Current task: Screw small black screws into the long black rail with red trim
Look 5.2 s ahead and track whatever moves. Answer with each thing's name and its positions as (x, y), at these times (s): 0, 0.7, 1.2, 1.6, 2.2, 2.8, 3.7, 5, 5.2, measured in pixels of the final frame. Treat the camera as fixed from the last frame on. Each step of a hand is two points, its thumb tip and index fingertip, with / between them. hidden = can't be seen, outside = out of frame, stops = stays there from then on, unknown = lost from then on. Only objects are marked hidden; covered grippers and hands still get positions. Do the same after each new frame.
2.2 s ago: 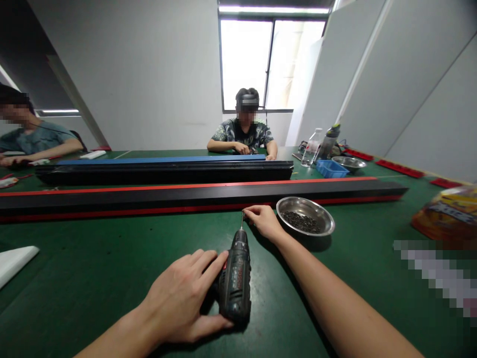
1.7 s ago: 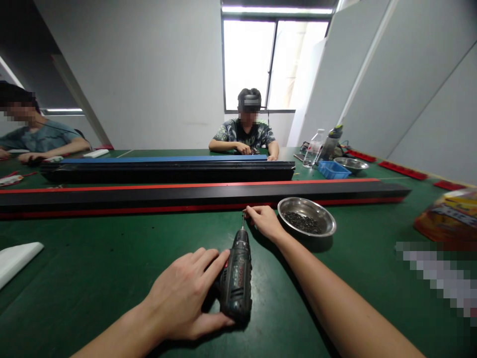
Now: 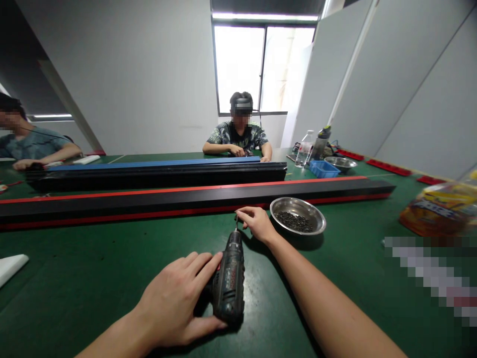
black cordless drill: (230, 281) (230, 281) (230, 281) (230, 281) (229, 281) (230, 281) (231, 263) (228, 269) (229, 269)
small black screw: (236, 216) (237, 216) (237, 216) (237, 217) (237, 217) (237, 217) (229, 209) hidden hidden
left hand: (225, 319)/(225, 257) (225, 320)/(225, 257) (226, 321)/(225, 258) (226, 321)/(224, 258) (225, 319)/(224, 257) (227, 319)/(225, 258) (227, 293)/(221, 247) (225, 301)/(220, 250) (225, 305)/(220, 252)
right hand: (236, 212)/(234, 215) (237, 213)/(234, 215) (237, 213)/(234, 215) (237, 214)/(234, 215) (237, 214)/(234, 215) (237, 214)/(234, 215) (236, 212)/(233, 214) (285, 221)/(287, 220) (288, 219)/(287, 219)

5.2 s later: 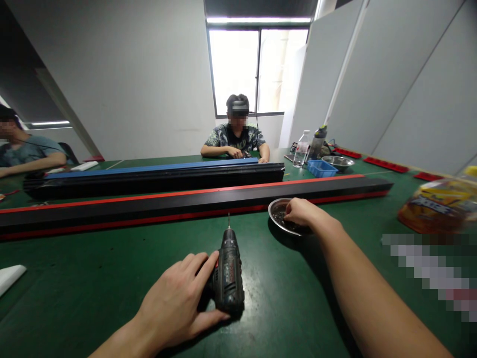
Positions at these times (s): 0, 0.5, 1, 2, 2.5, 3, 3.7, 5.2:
black cordless drill: (229, 273) (229, 275) (232, 289) (232, 288) (233, 289) (232, 290) (233, 288) (229, 270)
small black screw: hidden (271, 199) (238, 216) (239, 218) (239, 218) (238, 219) (238, 220) hidden
left hand: (226, 311)/(220, 256) (224, 312)/(219, 257) (226, 331)/(225, 265) (227, 331)/(225, 265) (228, 333)/(226, 266) (227, 332)/(225, 264) (228, 333)/(226, 265) (226, 301)/(218, 253)
right hand: (287, 220)/(286, 220) (270, 201)/(272, 204) (237, 210)/(234, 212) (239, 213)/(237, 221) (240, 212)/(236, 222) (238, 213)/(236, 222) (239, 214)/(236, 219) (286, 213)/(291, 217)

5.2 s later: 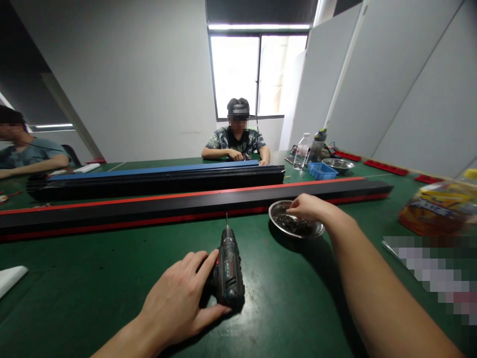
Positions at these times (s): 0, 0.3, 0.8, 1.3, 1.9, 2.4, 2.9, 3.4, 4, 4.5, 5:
black cordless drill: (230, 271) (229, 276) (230, 275) (230, 282) (230, 286) (231, 287) (230, 287) (233, 282) (229, 266) (230, 266) (229, 275)
small black screw: hidden hidden hidden (258, 204) (237, 220) (237, 220) (236, 220) (237, 217) (227, 213) hidden hidden
left hand: (226, 302)/(219, 254) (225, 311)/(219, 259) (225, 311)/(220, 258) (224, 319)/(221, 261) (226, 324)/(225, 265) (225, 325)/(225, 265) (226, 325)/(225, 265) (229, 320)/(224, 261) (224, 298)/(220, 253) (225, 298)/(220, 253) (224, 310)/(221, 257)
right hand: (286, 215)/(291, 219) (289, 223)/(288, 222) (289, 218)/(288, 215) (258, 203)/(258, 208) (238, 216)/(236, 219) (238, 217)/(235, 219) (238, 217)/(235, 220) (239, 210)/(235, 217) (238, 207)/(238, 216) (280, 205)/(287, 216) (282, 218)/(281, 218)

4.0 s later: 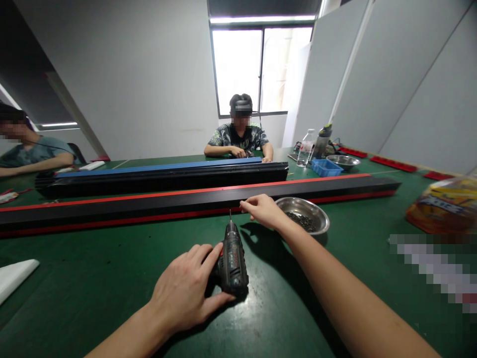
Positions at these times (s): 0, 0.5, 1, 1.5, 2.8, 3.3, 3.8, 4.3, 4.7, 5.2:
black cordless drill: (233, 262) (234, 262) (233, 270) (234, 270) (236, 283) (236, 283) (236, 283) (236, 283) (236, 283) (235, 267)
small black screw: hidden hidden hidden hidden (242, 216) (243, 215) (242, 215) (242, 216) (242, 216) (232, 213)
left hand: (229, 292)/(223, 249) (229, 293)/(224, 248) (228, 304)/(225, 253) (228, 305)/(225, 253) (229, 322)/(229, 261) (230, 324)/(229, 261) (230, 322)/(229, 260) (230, 324)/(229, 260) (229, 323)/(229, 260) (232, 299)/(226, 251)
right hand: (242, 203)/(242, 213) (284, 202)/(291, 212) (285, 215)/(285, 215) (285, 209)/(285, 210) (242, 211)/(240, 219) (245, 206)/(241, 215) (244, 206)/(241, 218) (244, 204)/(240, 214) (244, 205)/(240, 214) (241, 210)/(239, 216)

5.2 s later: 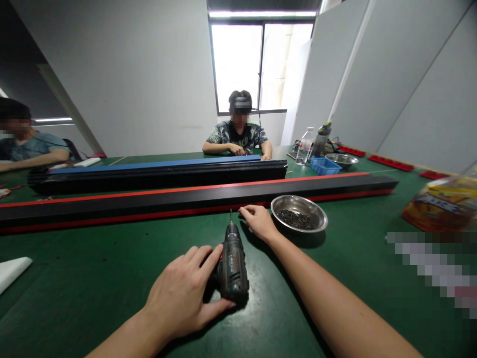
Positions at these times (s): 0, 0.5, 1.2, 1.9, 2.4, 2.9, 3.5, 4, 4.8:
black cordless drill: (233, 266) (232, 260) (231, 265) (235, 284) stops
small black screw: hidden hidden hidden (281, 202) (274, 201) (244, 213) stops
left hand: (231, 297)/(224, 249) (228, 290)/(223, 246) (229, 297)/(222, 250) (227, 325)/(228, 261) stops
right hand: (240, 208)/(238, 214) (244, 200)/(252, 214) (284, 212)/(291, 210) (282, 207)/(283, 208) (273, 203)/(274, 205) (244, 212)/(240, 214) (243, 214)/(239, 216) (245, 214)/(240, 217) (245, 216)/(238, 213)

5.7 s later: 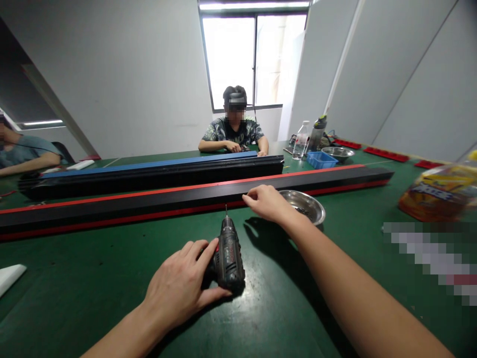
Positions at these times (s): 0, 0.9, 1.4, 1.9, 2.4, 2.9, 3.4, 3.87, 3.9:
black cordless drill: (230, 258) (230, 258) (231, 267) (235, 279) stops
small black screw: hidden hidden hidden (267, 196) (238, 211) stops
left hand: (226, 287)/(219, 242) (226, 289)/(218, 243) (229, 300)/(220, 249) (231, 317)/(226, 257) stops
right hand: (245, 197)/(247, 205) (288, 213)/(288, 210) (290, 208)/(288, 206) (267, 197)/(269, 198) (239, 209)/(237, 211) stops

